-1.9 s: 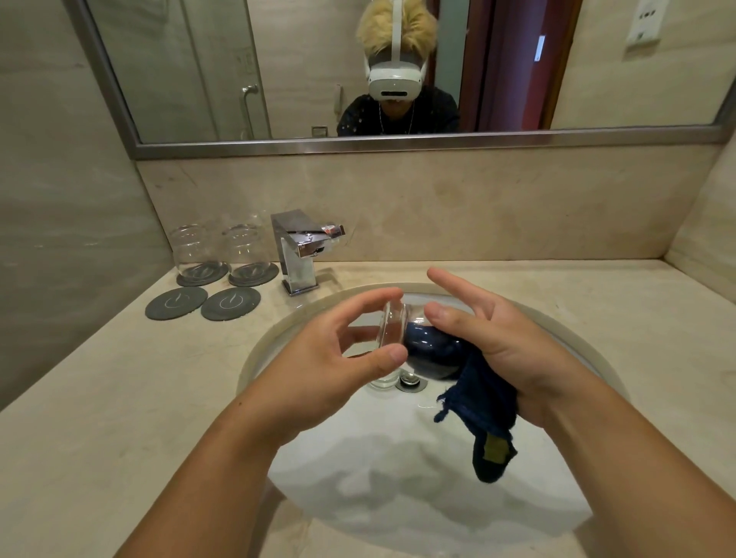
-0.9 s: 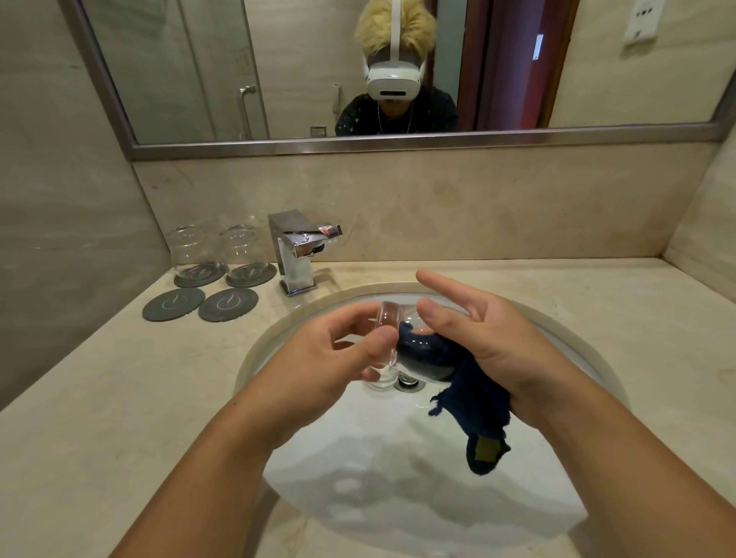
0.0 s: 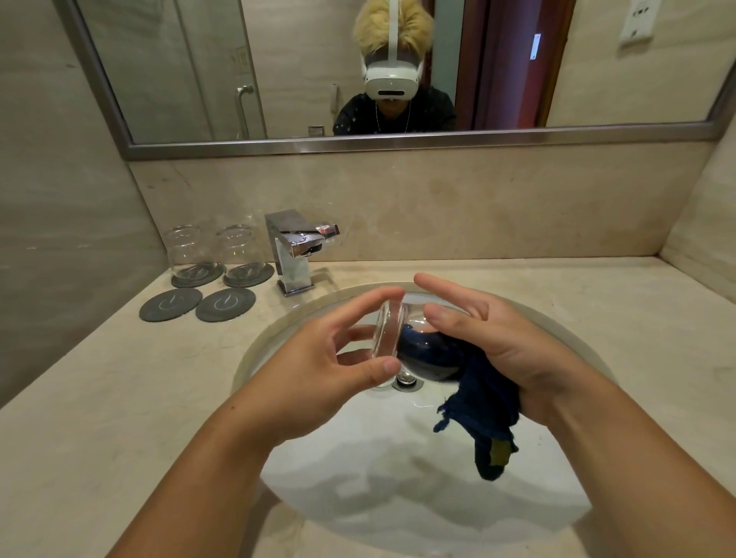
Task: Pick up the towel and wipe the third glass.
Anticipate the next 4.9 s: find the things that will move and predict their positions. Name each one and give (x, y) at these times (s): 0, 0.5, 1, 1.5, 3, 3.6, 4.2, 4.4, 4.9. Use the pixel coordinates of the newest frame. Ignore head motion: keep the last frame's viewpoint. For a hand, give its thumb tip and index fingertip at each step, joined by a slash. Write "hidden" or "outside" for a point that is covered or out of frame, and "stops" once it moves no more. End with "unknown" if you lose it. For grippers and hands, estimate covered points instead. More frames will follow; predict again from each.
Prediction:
dark blue towel: (476, 394) (463, 400) (459, 399) (463, 385) (472, 397) stops
left hand: (396, 367)/(404, 296) (393, 341)/(392, 293) (386, 313)/(391, 301) (392, 344)/(388, 273) (387, 318)/(397, 314) (385, 317)/(394, 298) (384, 318)/(395, 297) (389, 332)/(395, 301) (388, 325)/(396, 312)
right hand: (424, 320)/(414, 276) (405, 334)/(413, 262) (408, 341)/(413, 259) (421, 323)/(417, 261) (409, 327)/(406, 280) (416, 322)/(406, 283) (431, 314)/(410, 282) (430, 311)/(409, 285) (425, 316)/(409, 284)

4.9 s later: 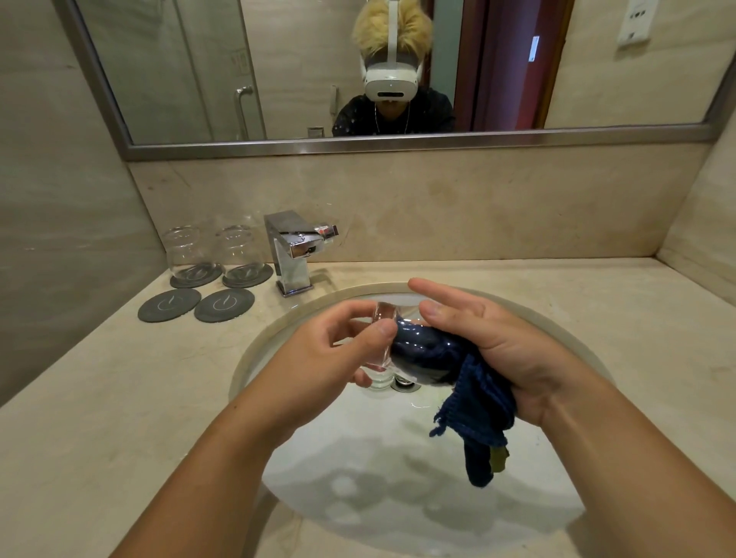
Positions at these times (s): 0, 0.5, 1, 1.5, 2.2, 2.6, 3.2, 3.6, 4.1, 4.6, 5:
dark blue towel: (473, 394) (475, 393) (480, 374) (462, 374) (481, 346) (447, 379) (382, 418) (399, 372) (386, 370) (387, 376) (396, 374)
clear drinking glass: (415, 343) (415, 339) (409, 324) (396, 331) (372, 304) (350, 311) (200, 315) (140, 286) (162, 283) (166, 284) (169, 283)
left hand: (386, 325)/(394, 313) (387, 361)/(400, 294) (375, 348)/(383, 282) (361, 309)/(380, 312) (343, 286)/(359, 296) (327, 279)/(322, 284) (211, 282)/(182, 260) (145, 255)/(115, 233) (166, 256)/(151, 241) (170, 259)/(154, 246) (182, 256)/(157, 247)
right hand: (422, 316)/(407, 284) (445, 285)/(406, 284) (458, 265)/(413, 285) (468, 245)/(414, 252) (524, 242)/(483, 242) (428, 281)/(415, 298) (336, 324)/(330, 330) (239, 350)/(245, 359) (252, 337)/(258, 348) (256, 339)/(263, 352) (266, 339)/(271, 351)

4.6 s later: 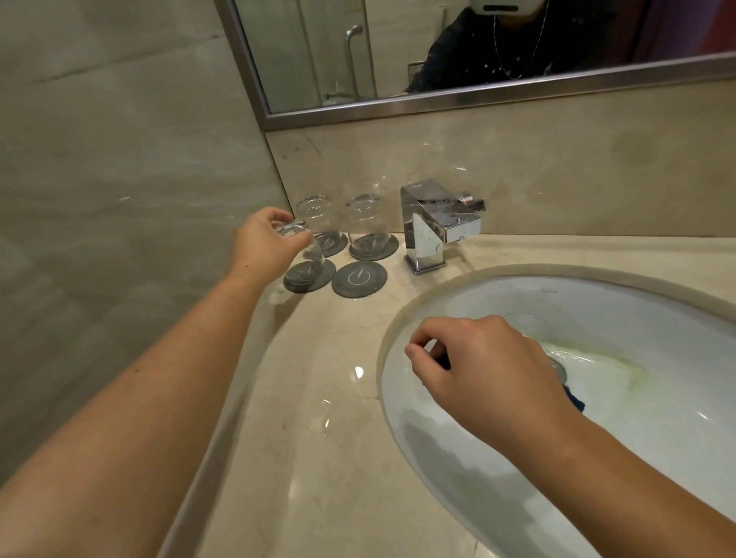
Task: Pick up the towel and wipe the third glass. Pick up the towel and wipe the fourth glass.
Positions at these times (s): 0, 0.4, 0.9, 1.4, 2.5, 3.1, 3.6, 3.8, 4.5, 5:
dark blue towel: (574, 399) (587, 399) (657, 412) (671, 413) (669, 377) (669, 388) (668, 383) (657, 378) (618, 400) (623, 384)
clear drinking glass: (524, 360) (524, 360) (524, 360) (524, 360) (583, 342) (528, 386) (560, 347) (561, 352) (597, 372) (592, 350)
left hand: (309, 232)/(293, 219) (319, 230)/(296, 220) (404, 230)/(397, 213) (542, 358)/(483, 309) (578, 380)/(562, 301) (466, 393)/(537, 359) (551, 379)/(536, 299) (558, 328)/(521, 310) (615, 338)/(578, 332) (574, 314)/(556, 313)
right hand: (413, 335)/(415, 346) (421, 334)/(424, 346) (599, 295)/(591, 313) (650, 311)/(635, 323) (704, 310)/(675, 290) (691, 315)/(656, 304) (702, 306)/(676, 288) (688, 306)/(679, 278) (626, 306)/(588, 273) (634, 321)/(640, 245)

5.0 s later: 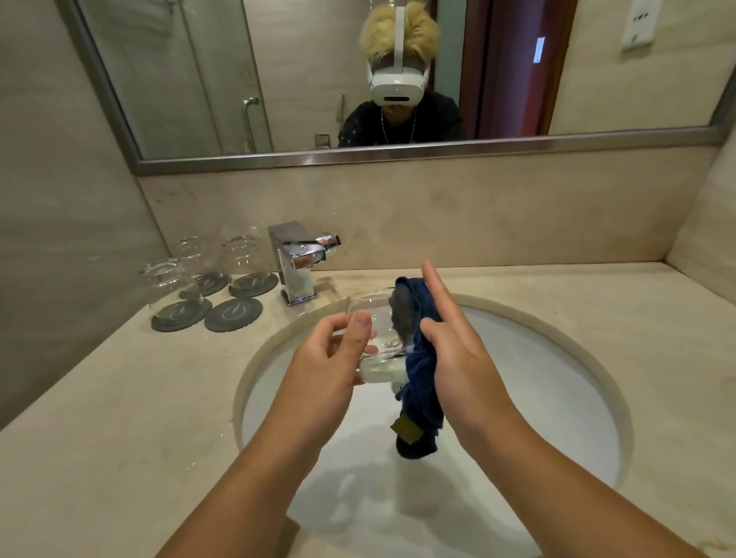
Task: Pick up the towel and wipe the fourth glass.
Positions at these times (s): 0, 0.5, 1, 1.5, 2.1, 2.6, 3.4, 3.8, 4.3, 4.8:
dark blue towel: (420, 368) (424, 357) (428, 339) (424, 346) (427, 353) (421, 348) (412, 343) (423, 345) stops
clear drinking glass: (378, 336) (388, 326) (391, 319) (392, 322) (386, 329) (386, 326) (375, 328) (384, 324) stops
left hand: (368, 311)/(374, 318) (400, 323)/(398, 319) (394, 324)/(367, 303) (378, 316)/(370, 300) (398, 316)/(382, 293) (397, 328)/(366, 298) (401, 315)/(366, 299) (379, 308)/(372, 296) (394, 315)/(369, 303) (370, 308)/(368, 309)
right hand: (426, 318)/(416, 260) (428, 306)/(411, 255) (437, 310)/(419, 246) (429, 306)/(422, 244) (438, 314)/(423, 251) (430, 305)/(423, 246) (421, 304)/(419, 243) (433, 298)/(436, 240) (429, 300)/(434, 239) (428, 302)/(436, 243)

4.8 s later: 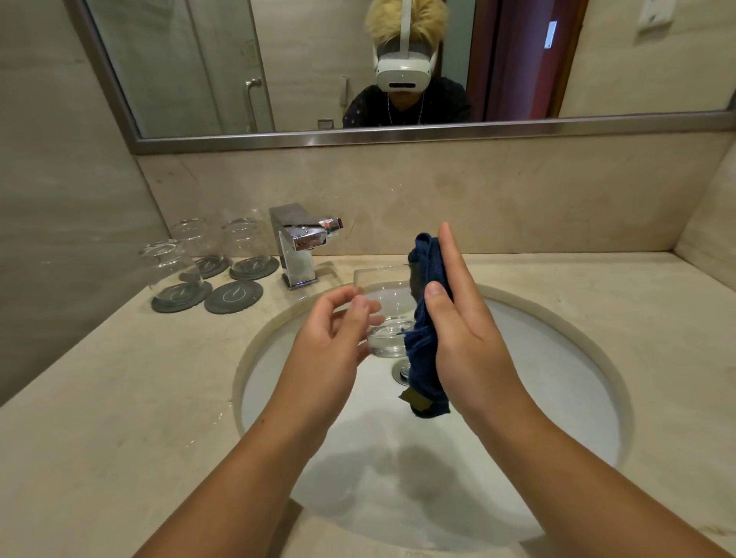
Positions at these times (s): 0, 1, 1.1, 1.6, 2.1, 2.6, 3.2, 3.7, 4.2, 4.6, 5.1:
dark blue towel: (423, 328) (418, 331) (425, 334) (424, 325) (428, 330) (430, 332) (454, 320) (464, 364) (459, 370) (424, 374) (423, 404)
clear drinking glass: (386, 308) (381, 311) (386, 308) (387, 303) (387, 300) (387, 302) (376, 306) (356, 344) (352, 356) (356, 316) (365, 334)
left hand: (371, 289)/(369, 291) (406, 311)/(367, 289) (399, 305)/(376, 292) (384, 306)/(371, 286) (377, 283)/(373, 286) (397, 308)/(381, 294) (388, 309)/(358, 287) (377, 364)/(358, 310) (370, 354)/(350, 301) (336, 287)/(347, 309) (346, 292)/(363, 320)
right hand: (430, 284)/(440, 224) (423, 284)/(432, 224) (432, 277)/(437, 221) (431, 282)/(441, 221) (437, 279)/(442, 228) (437, 276)/(436, 224) (451, 263)/(464, 232) (444, 295)/(454, 280) (431, 309)/(439, 295) (400, 311)/(407, 296) (369, 342)/(388, 312)

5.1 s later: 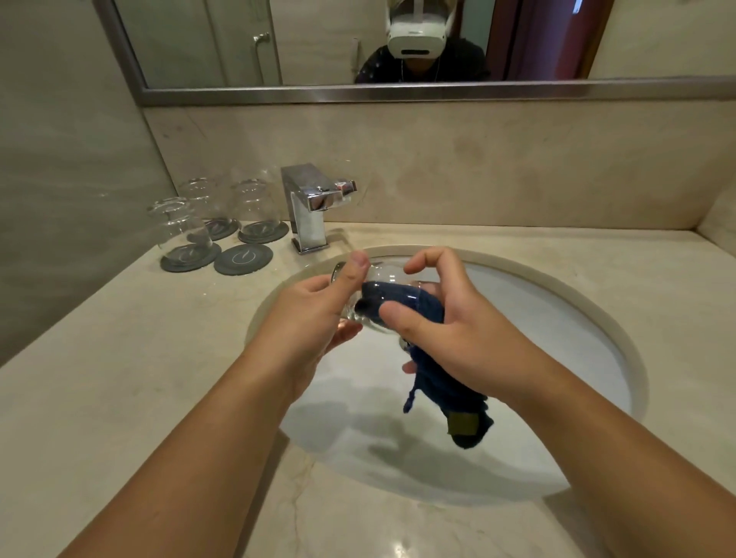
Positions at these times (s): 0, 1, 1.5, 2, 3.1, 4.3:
dark blue towel: (438, 366) (459, 361) (468, 357) (470, 356) (492, 362) (493, 356)
clear drinking glass: (381, 296) (399, 298) (411, 294) (414, 299) (426, 313) (429, 304)
left hand: (362, 253)/(377, 284) (388, 254)/(391, 237) (381, 280)/(392, 258) (389, 267)/(395, 273) (398, 328)/(408, 260) (399, 306)/(402, 260)
right hand: (386, 303)/(406, 274) (400, 309)/(397, 242) (410, 300)/(410, 233) (405, 304)/(412, 235) (421, 307)/(418, 253) (429, 289)/(417, 246)

